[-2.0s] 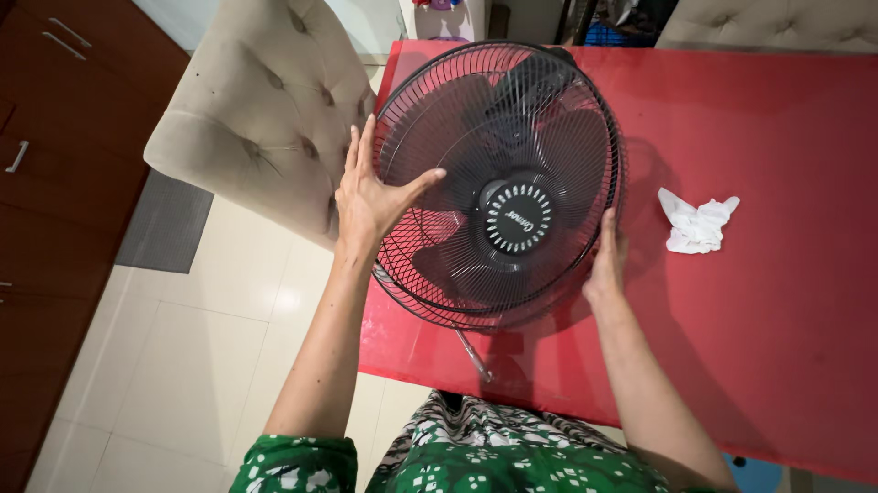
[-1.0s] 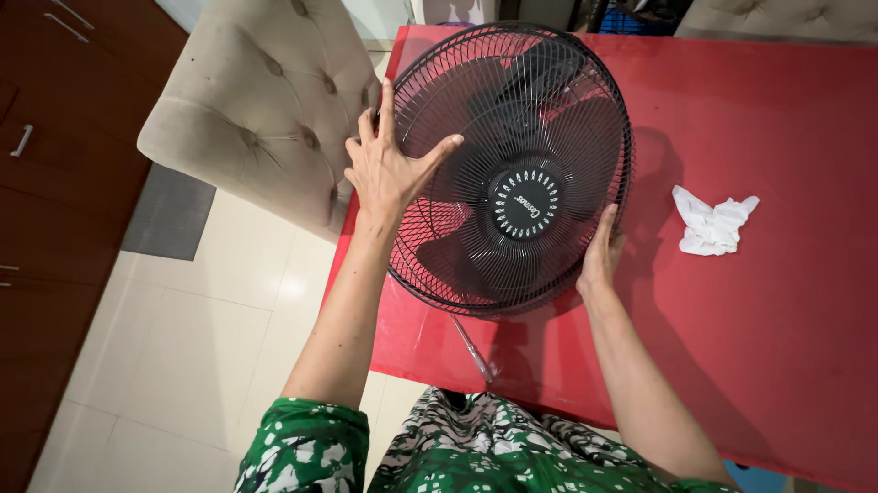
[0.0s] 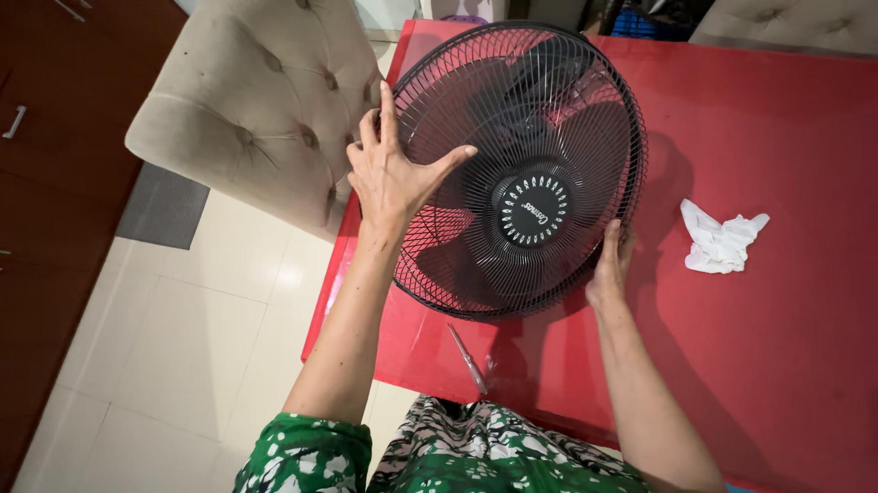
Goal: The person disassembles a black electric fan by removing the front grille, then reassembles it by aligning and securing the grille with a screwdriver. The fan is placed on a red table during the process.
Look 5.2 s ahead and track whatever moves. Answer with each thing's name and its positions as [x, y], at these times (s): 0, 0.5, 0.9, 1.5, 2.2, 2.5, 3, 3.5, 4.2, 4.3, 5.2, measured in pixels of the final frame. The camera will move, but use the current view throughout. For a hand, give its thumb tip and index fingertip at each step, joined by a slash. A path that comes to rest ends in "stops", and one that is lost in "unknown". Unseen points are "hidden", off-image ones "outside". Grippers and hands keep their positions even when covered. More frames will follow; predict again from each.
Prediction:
black wire front grille with logo badge: [530, 200] [531, 200] [535, 204] [531, 206] [528, 211] [527, 214] [539, 212] [609, 215] [863, 228] [865, 235] [789, 229]
black electric fan with blades and rear guard: [516, 164] [515, 166] [512, 167] [509, 170] [507, 175] [509, 179] [505, 175] [496, 192] [503, 202] [505, 197] [482, 200]
left hand: [473, 159]/[383, 82] [470, 166]/[387, 84] [440, 169]/[390, 90] [437, 181]/[387, 88] [431, 186]/[383, 107] [428, 186]/[369, 110] [371, 157]/[377, 142] [369, 174]/[359, 149] [403, 276]/[340, 275] [408, 284]/[373, 286] [375, 265]/[371, 263]
right hand: [617, 225]/[623, 219] [638, 227]/[613, 224] [640, 236]/[613, 235] [638, 226]/[605, 231] [643, 230]/[601, 230] [638, 238]/[601, 233] [673, 237]/[637, 248] [726, 266]/[694, 304] [824, 378]/[798, 322] [831, 377]/[794, 333] [771, 316]/[741, 315]

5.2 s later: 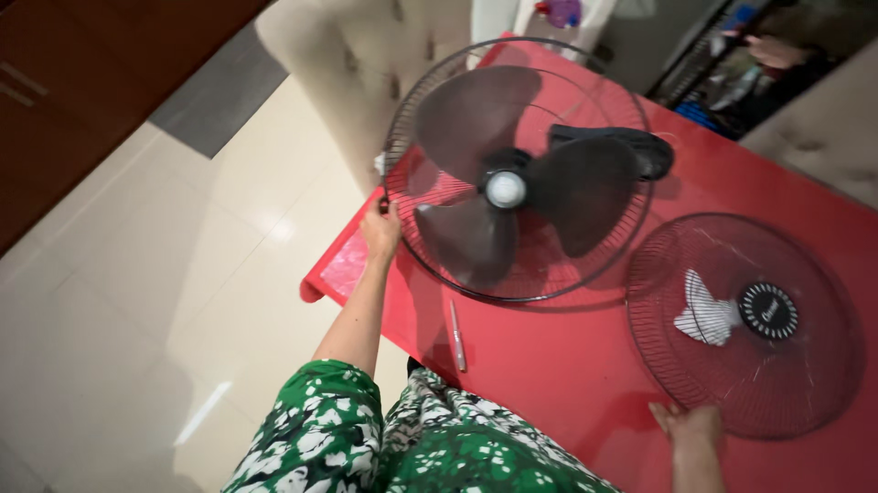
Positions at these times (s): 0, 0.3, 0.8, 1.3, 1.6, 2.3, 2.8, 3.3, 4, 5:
black wire front grille with logo badge: [763, 314] [695, 302] stops
black electric fan with blades and rear guard: [508, 185] [517, 191] [510, 188] [525, 187] [528, 176] [475, 232] [453, 225] [444, 223] stops
small clear-handled screwdriver: [457, 337] [457, 337] [457, 337] [445, 319] [429, 287] [415, 242] [415, 233] [415, 228] [413, 234] [408, 232]
left hand: [392, 200]/[388, 198] [401, 219]/[403, 227] [411, 248]/[411, 257] [412, 238]/[408, 239] [412, 200]/[412, 209] [406, 189]/[411, 206] [407, 181]/[412, 200] [415, 193]/[410, 203] [411, 199]/[401, 209] [410, 197]/[401, 208]
right hand: [717, 393]/[690, 386] [530, 342]/[535, 355] [415, 326]/[437, 319] [444, 330]/[452, 334] [430, 304]/[428, 300] [417, 258]/[407, 269] [417, 246]/[409, 254] [413, 241]/[414, 246] [415, 244]/[415, 244] [411, 240]/[406, 236]

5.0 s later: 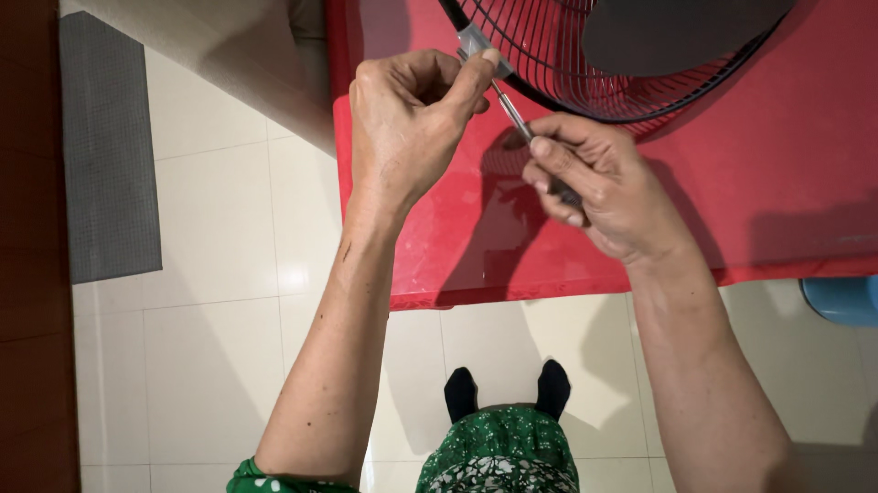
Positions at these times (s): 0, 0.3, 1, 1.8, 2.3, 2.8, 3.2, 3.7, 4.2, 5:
black electric fan with blades and rear guard: [610, 38] [611, 38] [602, 33] [571, 21] [573, 23] [580, 12] outside outside outside outside
small clear-handled screwdriver: [527, 134] [528, 131] [522, 185] [507, 218] stops
left hand: [487, 54]/[478, 100] [488, 58]/[481, 102] [487, 58]/[479, 72] [451, 120]/[445, 119] [446, 132]/[444, 135] [427, 99]/[418, 98] [427, 113]/[410, 131] [421, 125]/[402, 138] [439, 142]/[396, 153] [456, 165]/[452, 172]
right hand: [539, 144]/[520, 146] [535, 144]/[533, 126] [535, 199]/[533, 173] [531, 181]/[533, 157] [522, 180]/[525, 162] [539, 186]/[542, 178] [537, 203]/[552, 195] [535, 192]/[531, 192] [543, 190]/[533, 190] outside

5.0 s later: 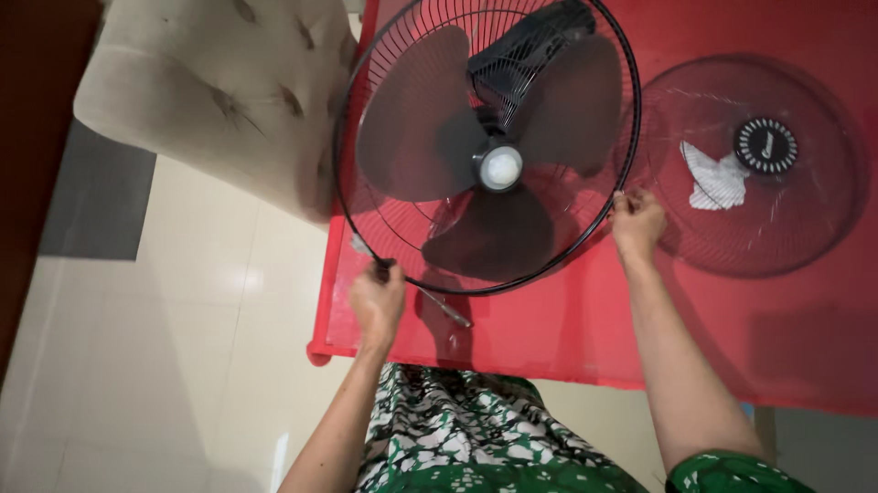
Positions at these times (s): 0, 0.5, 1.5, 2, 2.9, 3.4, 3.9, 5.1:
black electric fan with blades and rear guard: [497, 162] [484, 167] [492, 202] [493, 208] [487, 192] [494, 186] [490, 183] [477, 155]
left hand: [397, 265]/[394, 267] [443, 288]/[444, 295] [511, 307]/[495, 311] [512, 308]/[506, 319] [513, 301]/[505, 307] [520, 299]/[511, 305] [533, 321]/[522, 343] [579, 19]/[581, 3]
right hand: [619, 194]/[625, 192] [592, 201]/[600, 212] [556, 280]/[562, 280] [554, 287]/[560, 289] [635, 142]/[637, 137] [645, 123]/[650, 123] [642, 93]/[639, 92] [603, 39]/[613, 36]

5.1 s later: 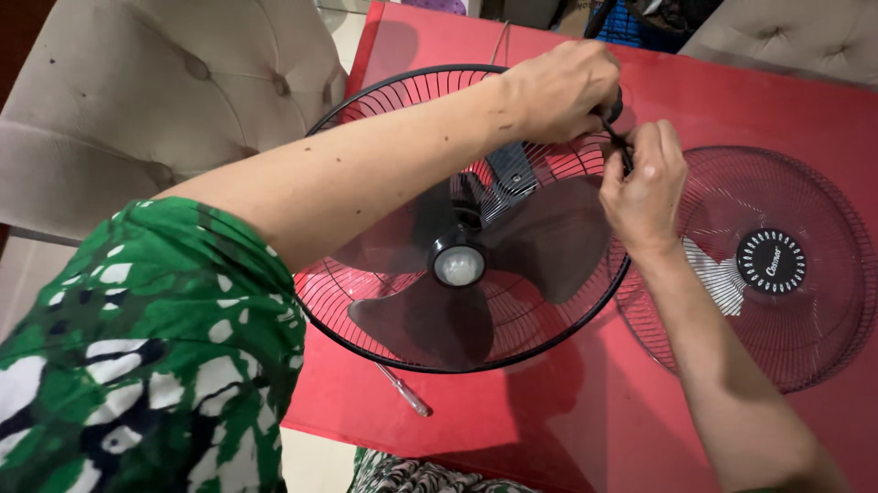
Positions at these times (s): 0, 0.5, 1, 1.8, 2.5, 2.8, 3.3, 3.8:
black electric fan with blades and rear guard: [460, 252] [455, 255] [466, 265] [474, 266] [486, 263] [500, 264] [489, 260] [484, 256]
left hand: [594, 126]/[597, 109] [592, 134]/[595, 117] [622, 159]/[628, 142] [619, 136]/[628, 130] [615, 122]/[623, 107] [605, 102]/[614, 90] [572, 98]/[585, 86] [611, 119]/[616, 102]
right hand: [618, 150]/[630, 151] [623, 164]/[624, 158] [622, 181]/[617, 173] [641, 135]/[635, 156] [632, 162]/[642, 153] [652, 140]/[646, 131] [628, 138]/[630, 131] [621, 121]/[642, 114]

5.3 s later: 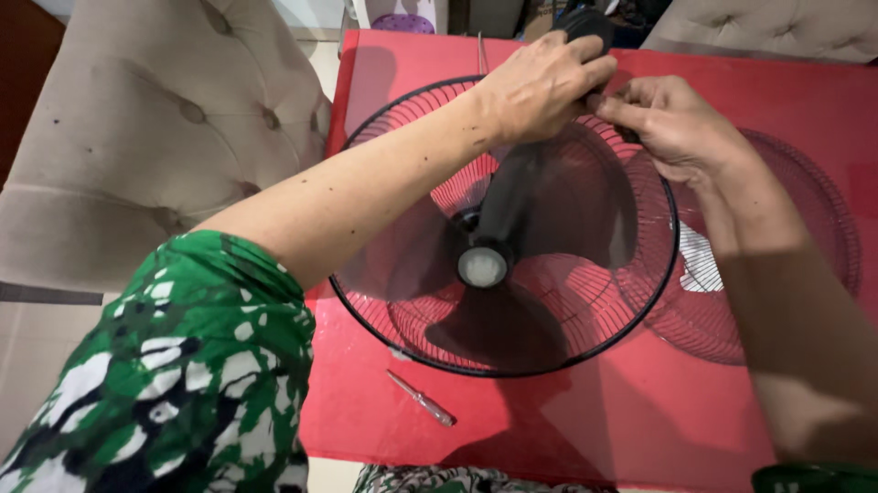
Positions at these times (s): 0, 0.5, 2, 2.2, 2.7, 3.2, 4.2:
black electric fan with blades and rear guard: [484, 256] [470, 252] [471, 253] [469, 251] [470, 244] stops
left hand: [582, 104]/[600, 73] [547, 104]/[548, 77] [332, 168]/[328, 154] [330, 165]/[327, 154] [375, 109]/[366, 84] [395, 97]/[394, 91] [327, 161]/[323, 161]
right hand: [594, 102]/[596, 111] [618, 138]/[632, 126] [656, 238]/[670, 227] [577, 98]/[582, 76] [455, 76]/[456, 61] [459, 82]/[461, 69] [634, 158]/[635, 150]

